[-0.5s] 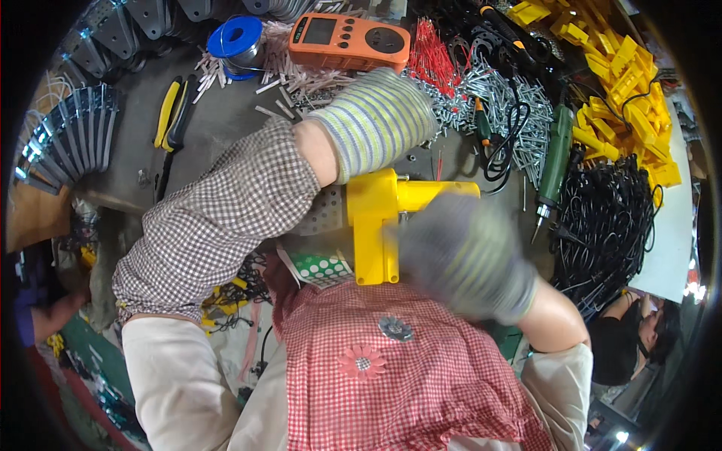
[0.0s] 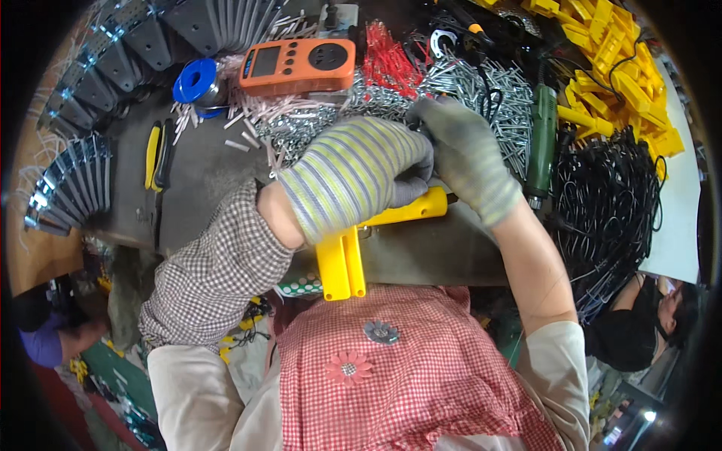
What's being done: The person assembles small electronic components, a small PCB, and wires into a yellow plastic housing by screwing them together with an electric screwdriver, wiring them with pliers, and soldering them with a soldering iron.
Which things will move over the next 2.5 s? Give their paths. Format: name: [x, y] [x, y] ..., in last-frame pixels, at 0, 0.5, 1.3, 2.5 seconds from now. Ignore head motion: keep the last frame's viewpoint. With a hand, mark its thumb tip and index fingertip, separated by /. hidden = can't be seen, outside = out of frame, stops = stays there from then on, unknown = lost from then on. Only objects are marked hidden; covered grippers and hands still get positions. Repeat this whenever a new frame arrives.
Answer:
yellow plastic housing: [344, 235] [367, 245] [361, 224] [357, 234]
green electric screwdriver: [541, 144] [541, 144] [606, 172] [586, 211]
left hand: [420, 192]/[417, 165] [409, 221]/[427, 187] [426, 225]/[406, 186] [423, 230]/[420, 186]
right hand: [430, 136]/[427, 124] [436, 231]/[434, 222] [613, 195]/[572, 94] [473, 223]/[483, 149]

